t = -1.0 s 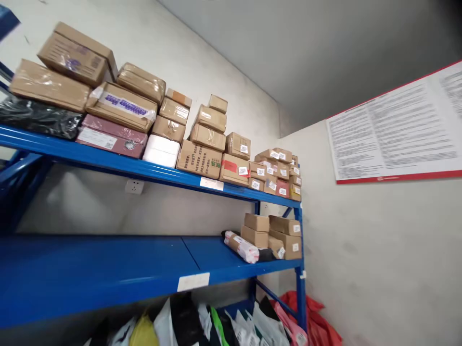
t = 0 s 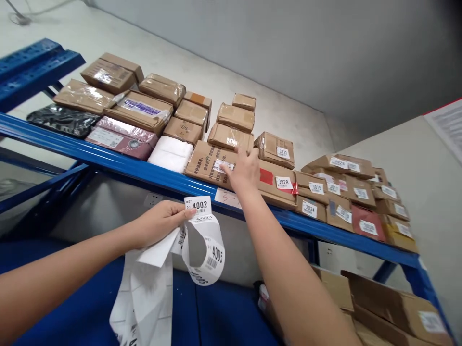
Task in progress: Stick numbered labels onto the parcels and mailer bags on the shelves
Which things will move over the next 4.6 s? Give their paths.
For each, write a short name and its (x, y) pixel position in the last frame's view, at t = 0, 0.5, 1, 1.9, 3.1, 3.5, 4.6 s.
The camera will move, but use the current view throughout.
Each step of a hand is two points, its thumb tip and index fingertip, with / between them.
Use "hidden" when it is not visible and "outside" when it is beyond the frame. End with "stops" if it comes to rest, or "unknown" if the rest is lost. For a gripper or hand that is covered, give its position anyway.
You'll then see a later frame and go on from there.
long strip of numbered labels: (170, 255) (194, 247) (195, 222) (176, 214) (183, 206) (173, 199) (152, 208)
label 4002: (199, 205) (209, 198) (215, 172) (235, 141) stops
label 4003: (204, 238) (214, 215) (210, 198) (203, 170) (225, 128) (237, 117) (236, 118)
label 4005: (214, 256) (209, 259) (231, 215) hidden hidden hidden hidden
label 4007: hidden hidden hidden (209, 205) hidden hidden (204, 180)
label 4008: hidden hidden hidden (199, 201) hidden (193, 184) (184, 190)
left hand: (200, 209)/(194, 230) (213, 203)/(211, 203) (221, 185)/(214, 192) (206, 175)/(209, 181) (216, 170)/(199, 178) (203, 165)/(194, 177) (182, 166)/(187, 186)
right hand: (223, 165)/(227, 158) (213, 201)/(212, 195) (223, 164)/(224, 162) (210, 170)/(211, 168) (231, 115)/(232, 117) (238, 117)/(246, 102) (225, 154)/(234, 155)

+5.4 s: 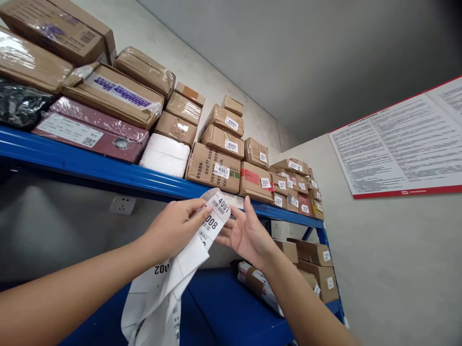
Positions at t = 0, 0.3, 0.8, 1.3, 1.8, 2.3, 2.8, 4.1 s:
long strip of numbered labels: (180, 264) (187, 272) (217, 283) (187, 325) (174, 319) (192, 253) (177, 226) (174, 195)
label 4005: hidden hidden (234, 207) (221, 210) (211, 217) (212, 191) (243, 125) hidden
label 4006: hidden hidden (233, 227) (216, 230) (208, 241) (210, 209) (195, 171) (187, 166)
label 4007: (222, 206) (228, 217) (229, 249) (210, 254) (199, 264) (208, 231) (194, 188) (185, 183)
label 4008: (209, 224) (214, 234) (225, 271) (203, 282) (189, 293) (203, 253) (191, 205) (182, 201)
label 4009: hidden (203, 254) (220, 299) (196, 317) (180, 331) (197, 280) (192, 223) hidden
label 4010: hidden hidden (214, 336) outside outside (191, 311) (192, 244) hidden
label 4012: hidden hidden hidden outside outside (180, 326) (194, 266) hidden
left hand: (213, 209)/(208, 225) (222, 231)/(210, 240) (208, 208)/(195, 220) (215, 215)/(211, 217) (215, 217)/(211, 211) (215, 189)/(205, 201) (202, 175)/(187, 184) (191, 163)/(183, 180)
right hand: (240, 193)/(217, 202) (234, 199)/(240, 188) (228, 227)/(243, 191) (220, 218)/(225, 212) (211, 219)/(218, 217) (220, 189)/(219, 189) (247, 127)/(247, 124) (222, 107)/(244, 109)

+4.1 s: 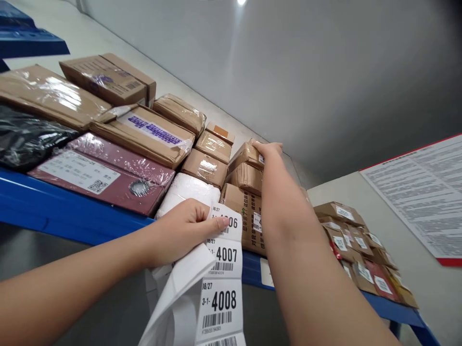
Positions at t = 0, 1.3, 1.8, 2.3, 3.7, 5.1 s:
long strip of numbered labels: (206, 284) hidden hidden hidden outside (98, 330)
label 4006: (226, 223) (233, 290) (180, 250) (194, 202) (189, 205) hidden
label 4007: (224, 257) outside (175, 309) (151, 255) (207, 164) (207, 164)
label 4008: (222, 304) outside outside (126, 314) (168, 205) (213, 144)
label 4009: hidden hidden hidden outside (162, 239) (178, 182)
label 4010: hidden hidden hidden hidden (146, 286) (169, 210)
left hand: (235, 220)/(219, 249) (252, 288)/(218, 308) (192, 272)/(160, 302) (148, 264)/(123, 308) (169, 198)/(148, 233) (177, 190)/(135, 208)
right hand: (252, 144)/(275, 146) (251, 278)/(240, 274) (199, 241)/(196, 244) (197, 205)/(202, 192) (207, 166)/(217, 155) (220, 142)/(219, 141)

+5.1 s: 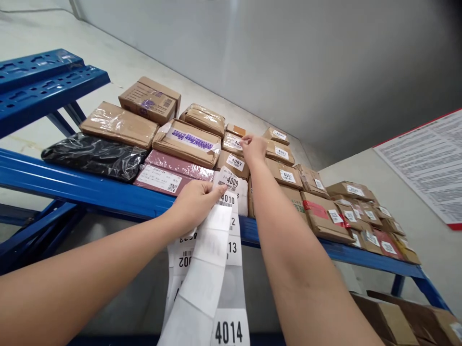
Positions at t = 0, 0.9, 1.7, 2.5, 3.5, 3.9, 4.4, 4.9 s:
long strip of numbered labels: (211, 264) (212, 269) (217, 272) (208, 240) (200, 280) (204, 281) (205, 272) (201, 261)
small cardboard box with orange tape: (235, 131) (235, 131) (235, 131) (238, 130) (278, 160) (275, 161) (245, 127) (237, 129)
label 4009: (230, 181) (234, 183) (232, 166) (237, 128) hidden hidden (251, 126) (241, 128)
label 4010: (227, 200) (230, 202) (233, 189) (224, 190) (224, 195) (225, 194) (223, 196) (219, 194)
label 4012: hidden hidden (234, 210) (225, 212) (224, 217) (225, 218) (223, 221) (219, 218)
label 4013: (231, 247) hidden (239, 234) hidden (227, 245) (227, 246) (228, 247) (223, 244)
label 4014: (229, 331) (227, 333) (246, 292) hidden (226, 319) (228, 327) (225, 322) outside
label 4015: hidden hidden (254, 342) hidden outside outside hidden hidden
left hand: (229, 186)/(206, 200) (230, 183)/(221, 202) (233, 197)/(208, 206) (226, 193)/(213, 215) (226, 198)/(205, 218) (225, 200)/(213, 220) (222, 200)/(201, 219) (218, 199)/(200, 222)
right hand: (241, 141)/(240, 140) (238, 176)/(239, 177) (240, 160)/(239, 160) (238, 130)/(241, 120) (275, 195)/(258, 191) (274, 200)/(260, 197) (252, 135)/(248, 116) (239, 133)/(244, 117)

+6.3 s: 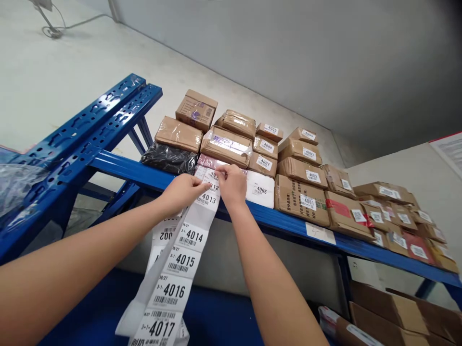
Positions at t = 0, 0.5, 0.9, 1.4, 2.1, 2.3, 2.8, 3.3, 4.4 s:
long strip of numbered labels: (180, 259) (164, 291) (171, 278) (206, 253) (204, 236) (203, 236) (214, 230) (209, 219) (165, 262)
label 4012: (212, 187) (214, 182) (219, 182) (225, 163) (232, 147) stops
label 4013: (207, 200) (205, 200) (212, 202) (223, 179) (221, 166) (222, 166) (225, 150) (241, 121) (242, 122)
label 4014: (193, 237) (191, 236) (193, 241) (220, 209) (214, 198) (215, 198) (227, 173) (221, 189) (206, 196)
label 4015: (183, 261) (178, 263) (180, 269) (216, 232) (210, 217) (211, 217) (227, 189) (217, 207) (195, 212)
label 4016: (172, 292) (163, 301) (163, 303) (210, 262) (206, 242) (206, 241) (224, 209) (213, 230) (183, 234)
left hand: (211, 183)/(192, 188) (211, 185)/(195, 197) (218, 185)/(207, 193) (228, 178)/(215, 185) (221, 166)/(212, 182) (226, 167)/(224, 171) (227, 168)/(219, 175) (222, 174)/(209, 187) (203, 197)/(195, 197)
right hand: (219, 169)/(215, 170) (218, 165)/(222, 157) (219, 183)/(224, 181) (230, 160)/(230, 161) (231, 146)/(231, 149) (225, 165)/(228, 162) (234, 146)/(233, 147) (244, 121)/(249, 114) (217, 178)/(218, 180)

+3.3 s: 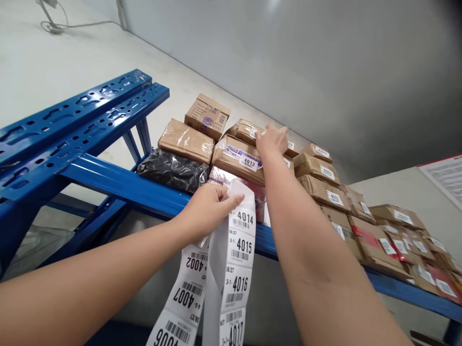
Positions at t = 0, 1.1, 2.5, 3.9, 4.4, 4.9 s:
long strip of numbered labels: (230, 264) outside outside (125, 310) (138, 288) (152, 273)
label 4014: (243, 218) (226, 228) (177, 168) hidden hidden hidden
label 4015: (242, 247) (212, 258) (183, 226) (186, 144) (185, 141) hidden
label 4016: (238, 285) (193, 298) (169, 261) (178, 179) (172, 159) (180, 146)
left hand: (244, 196)/(226, 214) (226, 233)/(212, 231) (188, 213)/(172, 233) (181, 186)/(158, 203) (174, 166)/(170, 184) (185, 157)/(179, 164)
right hand: (258, 134)/(264, 127) (241, 203)/(238, 204) (185, 163)/(184, 160) (199, 139)/(193, 138) (183, 152)/(183, 150) (192, 143)/(190, 144)

